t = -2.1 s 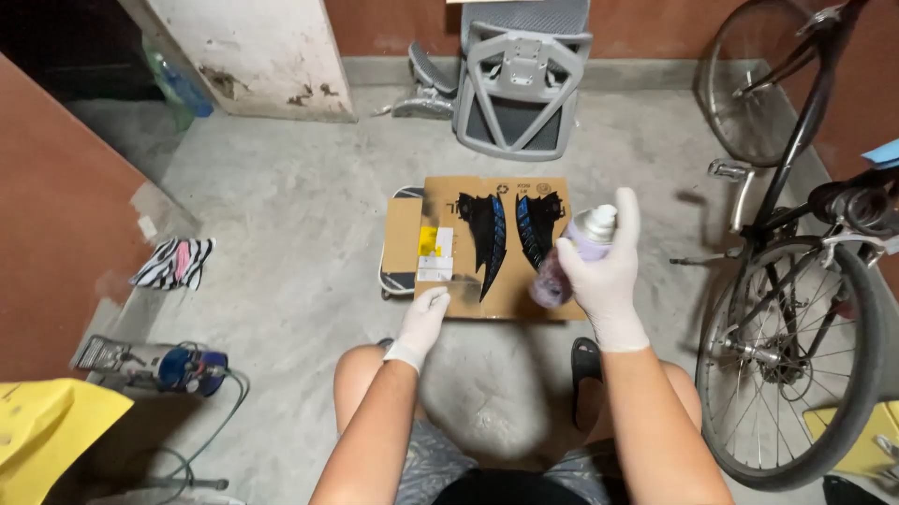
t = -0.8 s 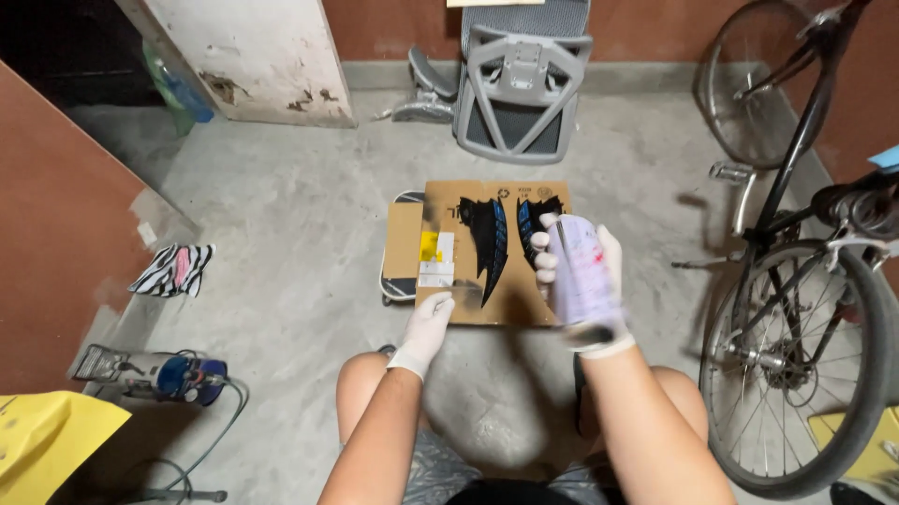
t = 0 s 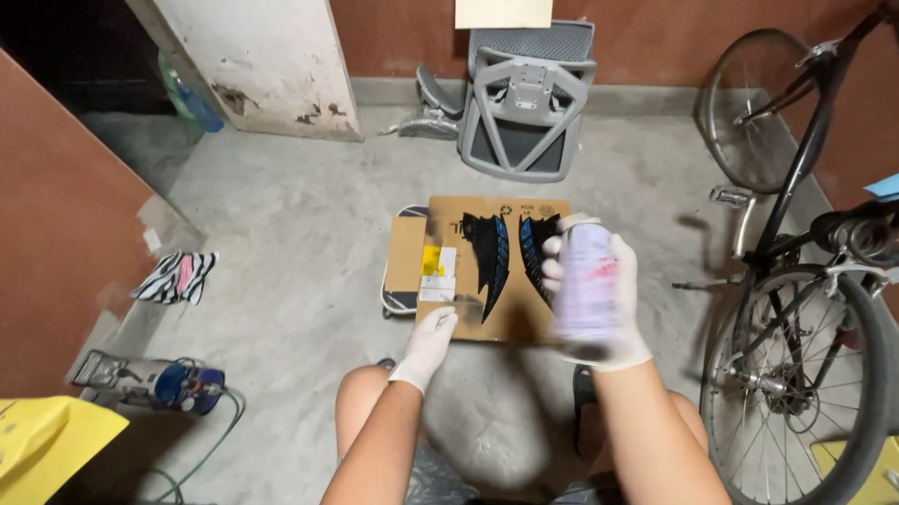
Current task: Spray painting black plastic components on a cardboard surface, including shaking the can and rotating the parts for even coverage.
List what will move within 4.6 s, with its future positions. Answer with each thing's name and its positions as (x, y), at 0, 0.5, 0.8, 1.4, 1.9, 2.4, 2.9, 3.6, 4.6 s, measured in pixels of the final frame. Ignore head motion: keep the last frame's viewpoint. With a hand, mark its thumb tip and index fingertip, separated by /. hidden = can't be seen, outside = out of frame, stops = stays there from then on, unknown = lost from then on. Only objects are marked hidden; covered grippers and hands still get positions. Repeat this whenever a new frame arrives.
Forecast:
lavender spray paint can: (584, 286) (552, 279) (550, 279) (536, 292) (528, 305) (518, 300) (524, 306) (538, 321) (628, 291)
left hand: (455, 313)/(452, 307) (455, 312)/(453, 307) (457, 310)/(455, 304) (456, 312)/(455, 306) (455, 314)/(453, 309) (479, 309)/(500, 298) (522, 341)/(484, 306) (519, 358)/(502, 319) (490, 356)/(482, 346)
right hand: (595, 228)/(612, 204) (553, 241)/(622, 193) (537, 250)/(610, 198) (544, 256)/(570, 215) (561, 254)/(547, 226) (533, 268)/(575, 215) (534, 303)/(591, 241) (554, 306)/(591, 272) (649, 246)/(676, 225)

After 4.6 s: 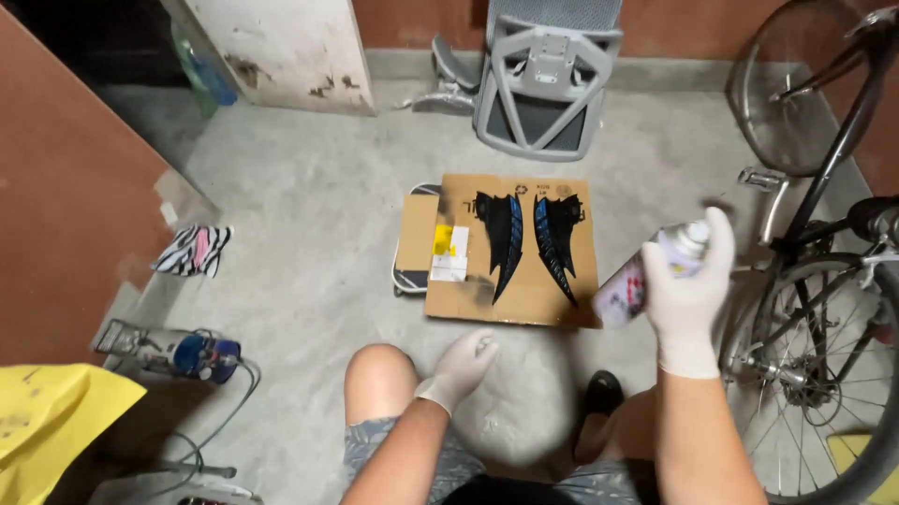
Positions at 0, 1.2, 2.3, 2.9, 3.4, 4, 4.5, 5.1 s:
lavender spray paint can: (646, 275) (639, 281) (652, 308) (536, 325) (626, 290) (592, 318) (706, 288) (663, 294)
left hand: (500, 335)/(492, 324) (506, 341)/(500, 331) (509, 340)/(504, 328) (515, 347)/(519, 325) (517, 352)/(526, 335) (511, 344)/(518, 335) (503, 329)/(506, 324) (505, 336)/(513, 333)
right hand: (672, 228)/(704, 205) (668, 251)/(695, 231) (654, 251)/(695, 221) (541, 313)/(591, 275) (699, 256)/(706, 247) (663, 240)/(657, 238) (727, 240)/(726, 253) (700, 263)/(728, 248)

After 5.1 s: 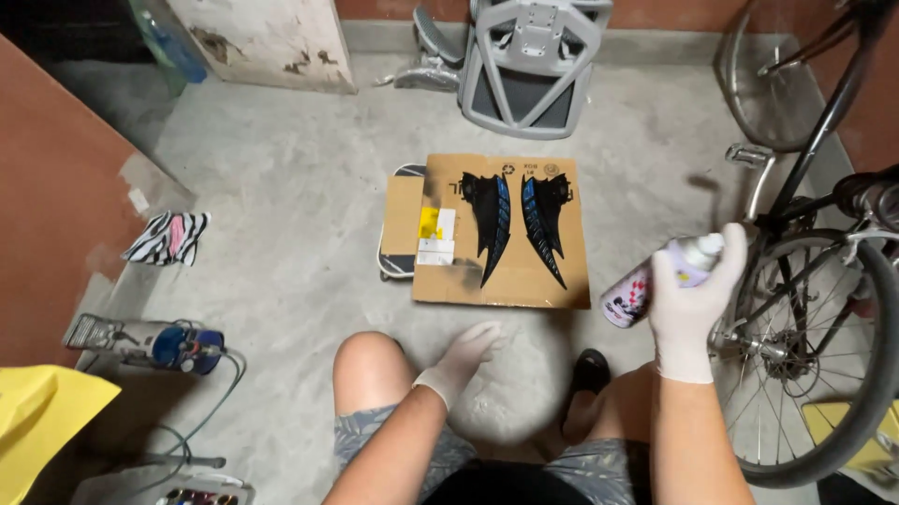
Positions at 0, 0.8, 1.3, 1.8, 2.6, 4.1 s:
lavender spray paint can: (657, 281) (632, 287) (652, 296) (630, 285) (632, 280) (574, 311)
left hand: (498, 327)/(505, 323) (504, 317)/(497, 314) (500, 320)/(496, 316) (500, 317)/(496, 314) (499, 319)/(503, 317) (478, 283)/(478, 277)
right hand: (695, 248)/(722, 232) (659, 256)/(703, 223) (671, 246)/(699, 219) (654, 253)/(705, 216) (672, 236)/(676, 217) (573, 275)/(580, 253)

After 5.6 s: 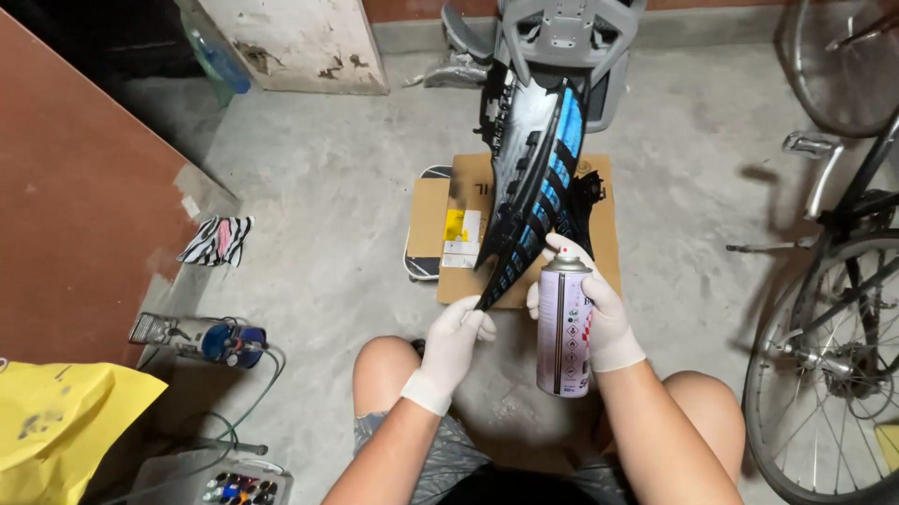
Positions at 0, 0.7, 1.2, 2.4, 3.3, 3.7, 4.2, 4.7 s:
lavender spray paint can: (565, 325) (571, 353) (574, 357) (569, 346) (530, 320) (548, 305) (653, 318) (615, 347)
black plastic wing with blue stripes: (531, 180) (555, 184) (533, 206) (423, 217) (494, 220) (469, 221) (435, 213) (414, 214)
left hand: (479, 311)/(490, 301) (497, 345)/(505, 324) (455, 305)/(445, 271) (393, 293)/(394, 279) (435, 315)/(445, 288) (434, 297)/(432, 275) (416, 287)/(417, 270) (409, 291)/(406, 274)
right hand: (584, 278)/(554, 233) (601, 314)/(560, 259) (592, 324)/(549, 267) (573, 303)/(544, 256) (545, 287)/(520, 227) (567, 253)/(564, 223) (683, 287)/(680, 285) (641, 293)/(661, 296)

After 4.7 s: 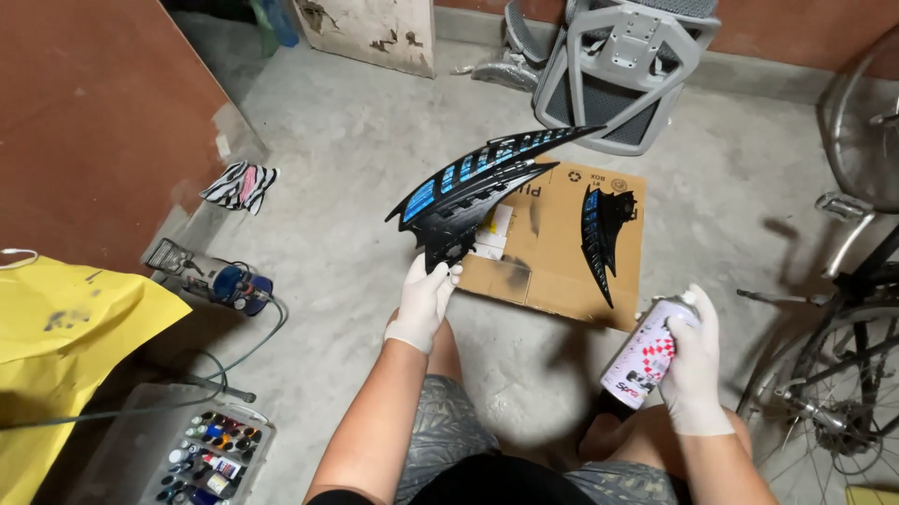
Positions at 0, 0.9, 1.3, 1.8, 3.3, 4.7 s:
lavender spray paint can: (649, 352) (677, 319) (634, 340) (665, 359) (627, 270) (718, 356)
black plastic wing with blue stripes: (464, 191) (463, 192) (462, 198) (478, 202) (462, 169) (467, 159)
left hand: (447, 264)/(445, 247) (443, 259)/(439, 248) (443, 262)/(437, 248) (449, 270)/(445, 255) (443, 234)/(439, 222) (448, 231)/(446, 223)
right hand: (686, 305)/(705, 312) (691, 290)/(699, 272) (654, 303)/(691, 270) (691, 326)/(731, 309) (647, 246)/(677, 211) (758, 330)/(799, 309)

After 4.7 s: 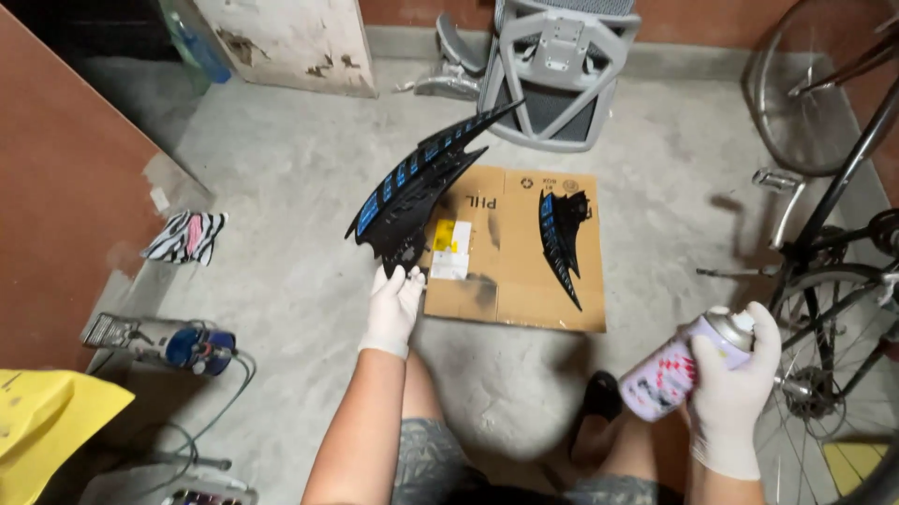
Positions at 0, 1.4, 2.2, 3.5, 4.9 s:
lavender spray paint can: (681, 366) (530, 294) (504, 119) (511, 280) (687, 284)
black plastic wing with blue stripes: (410, 194) (369, 201) (327, 209) (461, 188) (403, 198)
left hand: (403, 269)/(399, 261) (380, 269)/(375, 268) (343, 281)/(345, 276) (467, 266)/(469, 264) (398, 272)/(394, 266)
right hand: (713, 336)/(747, 309) (520, 262)/(553, 234) (512, 75)/(544, 40) (489, 272)/(536, 209) (711, 249)/(753, 225)

